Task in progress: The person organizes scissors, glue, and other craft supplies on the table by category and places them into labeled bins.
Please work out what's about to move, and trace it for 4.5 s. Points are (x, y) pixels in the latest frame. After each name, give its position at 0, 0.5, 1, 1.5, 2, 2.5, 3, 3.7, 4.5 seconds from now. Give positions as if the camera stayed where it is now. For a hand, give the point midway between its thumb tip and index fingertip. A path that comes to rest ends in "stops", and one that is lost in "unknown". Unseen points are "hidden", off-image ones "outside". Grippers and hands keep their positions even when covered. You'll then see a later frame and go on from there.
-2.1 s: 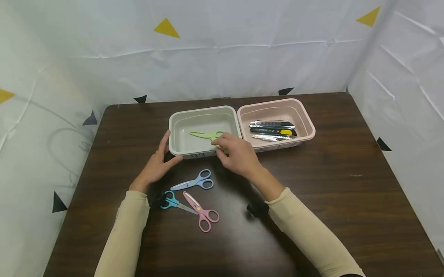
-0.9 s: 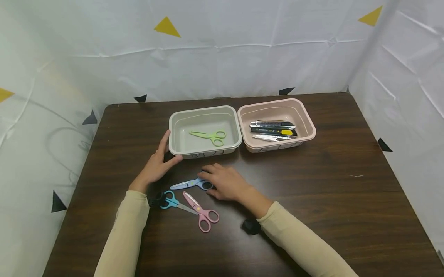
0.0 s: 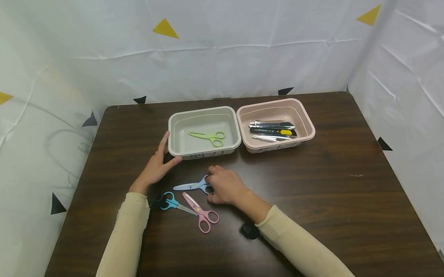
light blue safety scissors: (196, 185) (199, 187) (204, 191) (204, 186) (200, 165) (205, 138) (206, 132) (204, 133) (204, 139)
right hand: (212, 188) (214, 191) (219, 194) (219, 188) (217, 170) (219, 146) (219, 138) (214, 138) (216, 144)

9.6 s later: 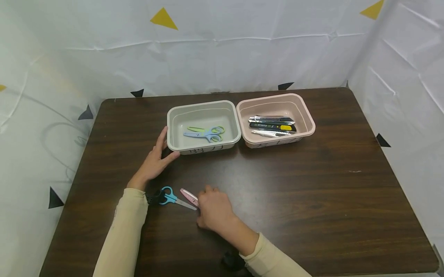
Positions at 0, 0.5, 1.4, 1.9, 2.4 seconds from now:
pink safety scissors: (196, 202) (201, 203) (215, 168) (211, 137) (205, 130)
right hand: (204, 208) (209, 211) (220, 177) (220, 142) (216, 132)

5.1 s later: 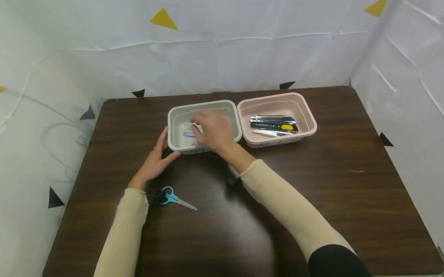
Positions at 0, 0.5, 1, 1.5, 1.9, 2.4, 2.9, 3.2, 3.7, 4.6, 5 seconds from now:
teal-handled metal scissors: (176, 199) (176, 199) (176, 199) (175, 200) (176, 199) (177, 201) (186, 207) (188, 216) (194, 202) (206, 129) (209, 126)
right hand: (196, 125) (185, 181) (183, 197) (181, 202) (184, 201) (190, 201) (198, 206) (201, 213) (205, 199) (214, 134) (218, 133)

